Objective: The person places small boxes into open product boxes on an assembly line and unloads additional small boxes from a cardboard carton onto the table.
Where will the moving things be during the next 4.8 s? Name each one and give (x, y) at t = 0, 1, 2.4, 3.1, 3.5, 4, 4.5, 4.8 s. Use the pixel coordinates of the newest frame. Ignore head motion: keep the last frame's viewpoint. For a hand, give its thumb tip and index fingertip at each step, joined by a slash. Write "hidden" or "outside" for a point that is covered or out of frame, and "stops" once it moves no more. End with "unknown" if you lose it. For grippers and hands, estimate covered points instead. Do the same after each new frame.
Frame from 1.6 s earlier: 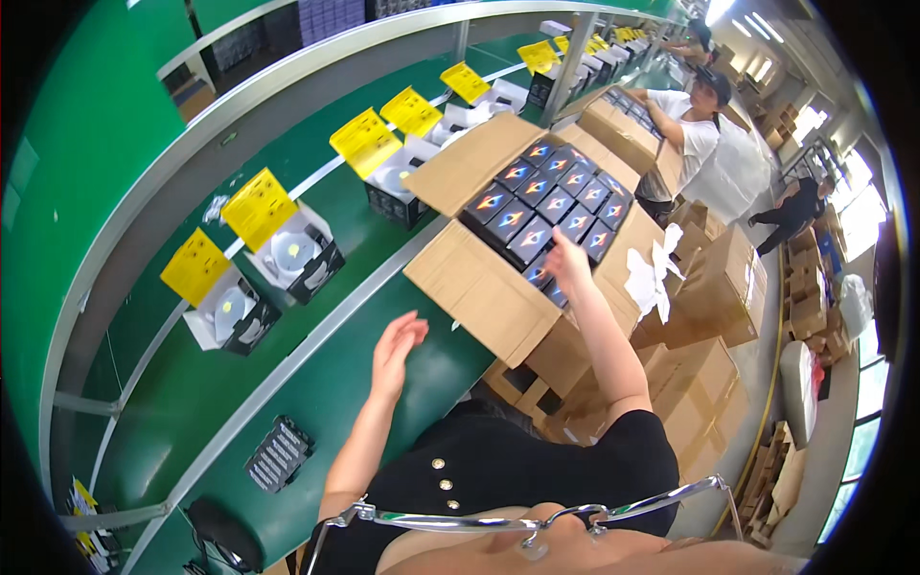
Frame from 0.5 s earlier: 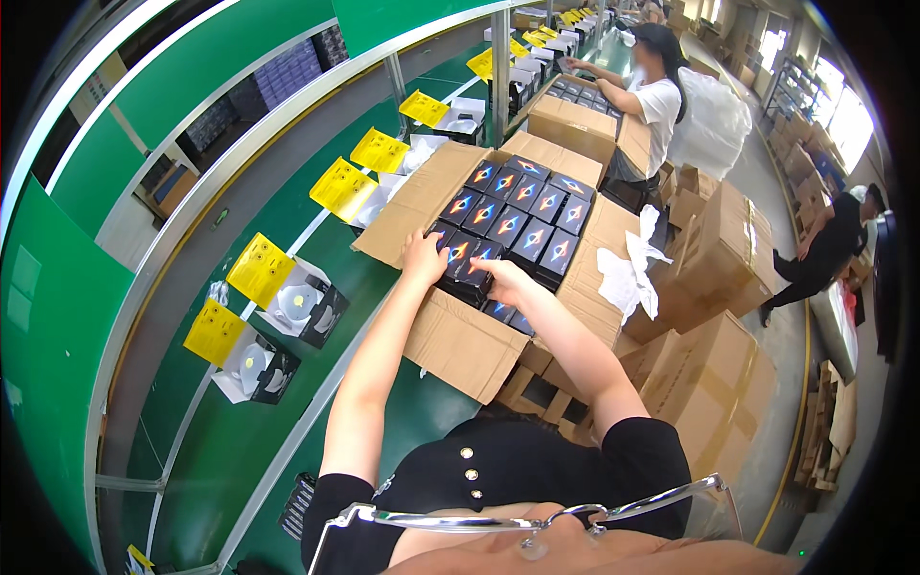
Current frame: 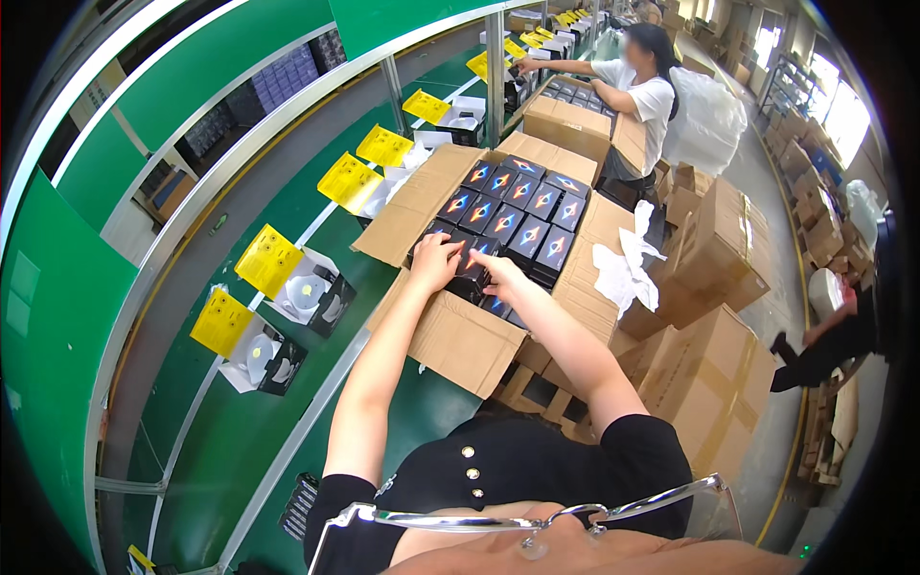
bunch of small black boxes: (464, 267) (463, 233) (450, 244) (382, 466) (366, 512) (322, 552) stops
left hand: (459, 255)/(460, 245) (457, 214)/(455, 209) (463, 251)/(441, 211) (395, 498)/(347, 506) (387, 551)/(334, 548) (370, 548)/(324, 540) (423, 347)/(390, 312) (446, 279)/(424, 246)
right hand: (471, 251)/(472, 260) (470, 215)/(466, 223) (480, 235)/(458, 247) (400, 481)/(392, 448) (387, 536)/(352, 486) (372, 560)/(335, 519) (459, 243)/(454, 286) (438, 241)/(430, 284)

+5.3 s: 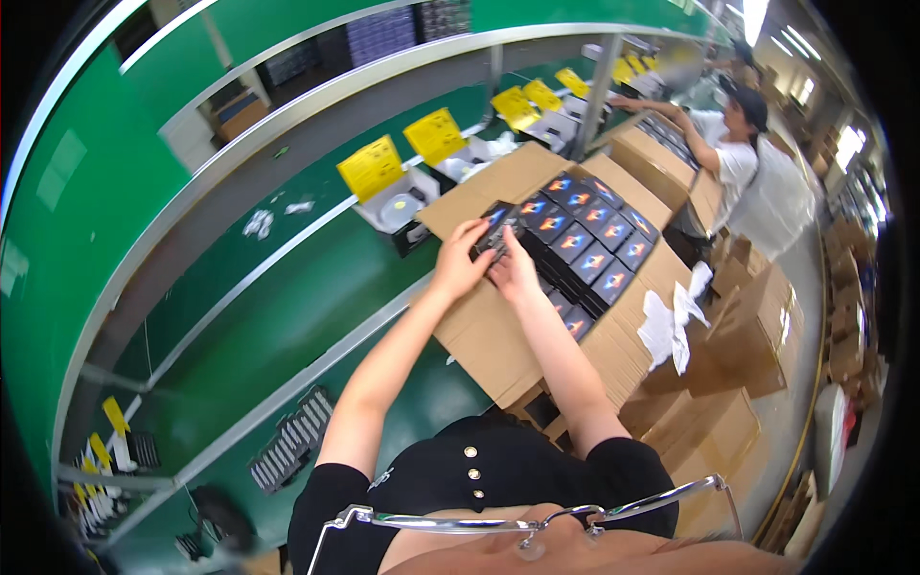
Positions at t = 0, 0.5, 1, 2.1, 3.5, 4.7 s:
bunch of small black boxes: (494, 233) (379, 377) (355, 394) (315, 412) stops
left hand: (492, 255)/(487, 225) (387, 399)/(366, 390) (302, 475)/(289, 497) (254, 475)/(252, 486) (520, 212)/(533, 228) (525, 198)/(529, 201)
right hand: (507, 231)/(492, 239) (386, 389)/(394, 367) (367, 414)/(364, 371) (358, 439)/(356, 398) (564, 307)/(575, 287) (558, 313)/(564, 302)

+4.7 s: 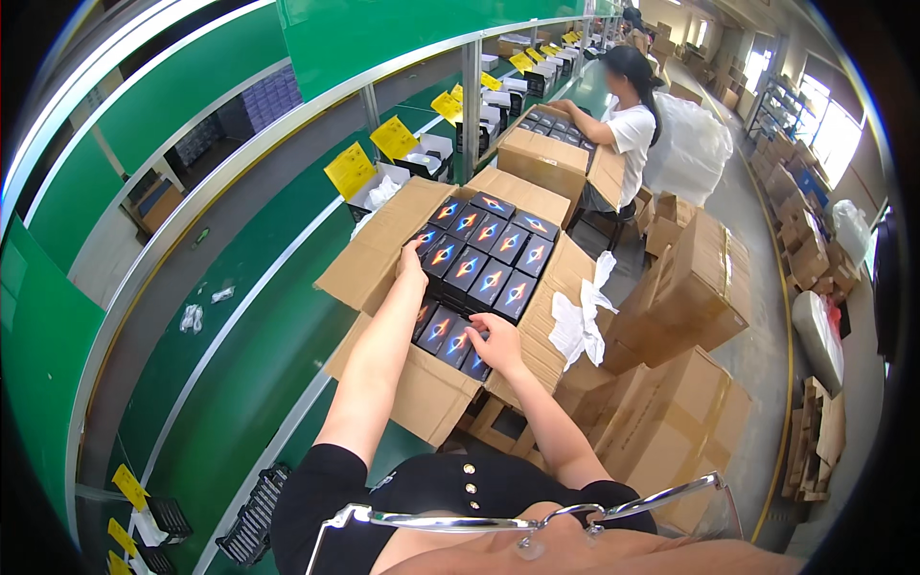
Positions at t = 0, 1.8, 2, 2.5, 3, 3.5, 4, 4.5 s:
bunch of small black boxes: (276, 476) (276, 476) (291, 480) (303, 480) stops
bunch of small black boxes: (425, 243) (318, 452) (309, 461) stops
bunch of small black boxes: (443, 257) (443, 257) (443, 257) (443, 257) (444, 261) (442, 262) (365, 308) (338, 476)
left hand: (420, 237)/(425, 240) (314, 502)/(331, 499) (301, 494)/(319, 489) (315, 458)/(335, 443) (421, 238)/(422, 261) (451, 252)/(458, 264) (342, 305)/(370, 296) (324, 485)/(338, 478)
right hand: (470, 330)/(474, 319) (313, 470)/(318, 421) (307, 473)/(309, 428) (379, 359)/(381, 344) (478, 380)/(478, 366) (497, 382)/(492, 375) (426, 376)/(442, 326) (330, 488)/(331, 440)

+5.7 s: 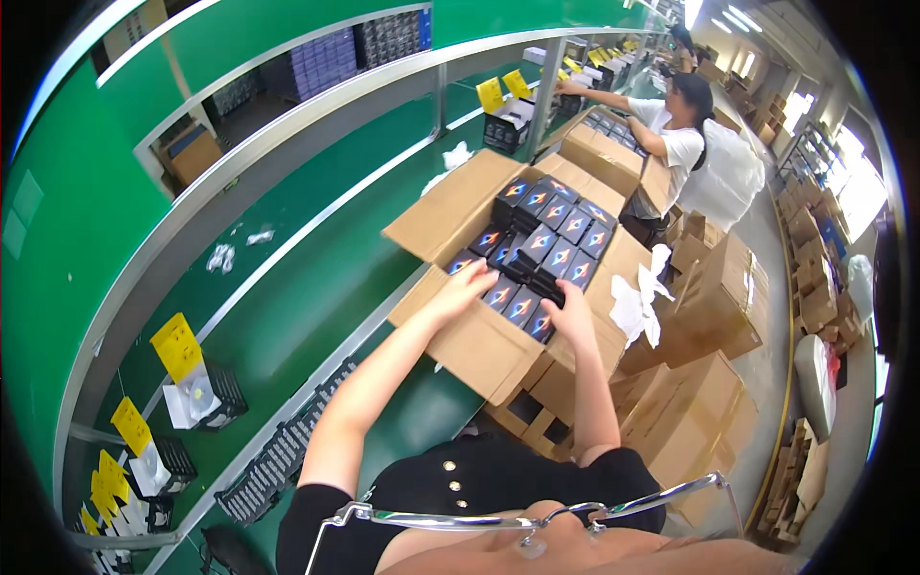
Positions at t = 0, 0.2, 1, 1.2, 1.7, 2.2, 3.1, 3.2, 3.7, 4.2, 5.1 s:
bunch of small black boxes: (536, 246) (529, 247) (529, 251) (501, 235) (378, 384) (293, 445) hidden hidden hidden hidden hidden
small black box: hidden hidden hidden hidden hidden hidden (306, 423) (301, 422) (269, 339) hidden hidden
small black box: hidden hidden hidden hidden hidden hidden (297, 442) (297, 442) (297, 442) (297, 442) (209, 429)
left hand: (498, 279)/(490, 265) (515, 234)/(509, 238) (537, 246)/(535, 258) (494, 217)/(506, 231) (371, 382)/(386, 368) (292, 470)/(307, 463) (296, 539)/(282, 546) (295, 541)/(283, 549) (291, 546)/(278, 553) (290, 550)/(277, 557) (279, 556)/(268, 562)
right hand: (547, 303)/(562, 282) (552, 315)/(563, 299) (582, 334)/(587, 325) (584, 338)/(587, 327) (393, 416)/(401, 351) (304, 465)/(294, 422) (317, 438)/(316, 410) (302, 429)/(302, 402) (261, 332)/(249, 312) (272, 328)/(268, 320) (204, 430)/(200, 409)

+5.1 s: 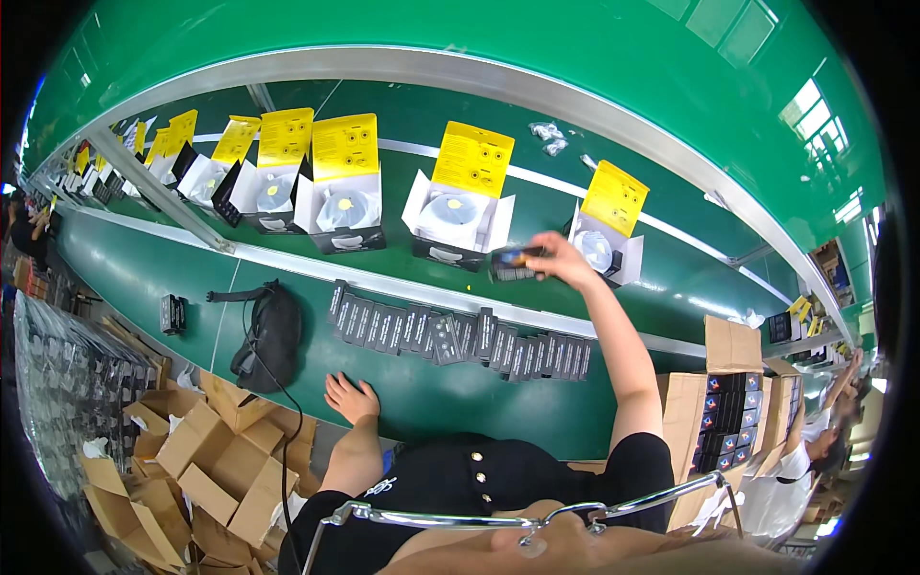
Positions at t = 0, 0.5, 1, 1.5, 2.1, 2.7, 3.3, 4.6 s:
small black box: (516, 263) (487, 239) (498, 233) (510, 225) stops
small black box: (484, 335) (484, 335) (484, 335) (474, 326) (417, 188) hidden hidden (404, 209)
small black box: (446, 339) (446, 339) (446, 339) (446, 339) (446, 339) (446, 339) (329, 199) (317, 195)
left hand: (360, 383)/(338, 374) (354, 380)/(331, 371) (344, 378)/(322, 368) (330, 375)/(308, 365) (319, 371)/(298, 362) (309, 368)/(288, 359) (292, 362)/(273, 353) (251, 343)/(237, 336)
right hand: (526, 265)/(529, 242) (487, 237)/(490, 215) (493, 219)/(494, 208) (445, 306)/(457, 285) (391, 197)/(386, 164) (371, 224)/(375, 216) (323, 208)/(327, 175) (432, 381)/(457, 359)

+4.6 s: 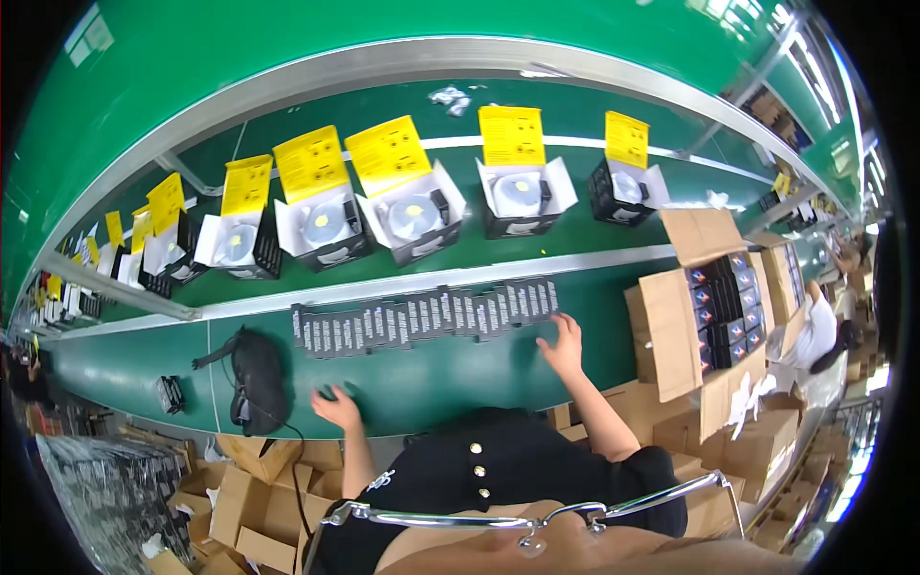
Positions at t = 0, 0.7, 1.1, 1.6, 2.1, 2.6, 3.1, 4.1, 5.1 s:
row of small black boxes: (515, 305) (503, 298) (495, 304) (478, 310) (475, 351) (478, 360) (356, 318) (340, 324) (340, 324)
small black box: hidden hidden hidden hidden hidden hidden hidden (323, 256) (278, 237)
left hand: (335, 386)/(316, 385) (489, 340)/(503, 279) (485, 344)/(498, 296) (459, 336)/(436, 332) (457, 368)/(434, 359) (452, 377)/(426, 354) (326, 344)/(302, 322) (263, 384)/(247, 377) (248, 383)/(235, 378)
right hand: (538, 342)/(554, 316) (521, 333)/(544, 284) (510, 334)/(538, 287) (504, 313)/(529, 286) (514, 364)/(521, 343) (508, 370)/(521, 349) (380, 346)/(399, 302) (327, 275)/(341, 244) (299, 293)/(293, 280)

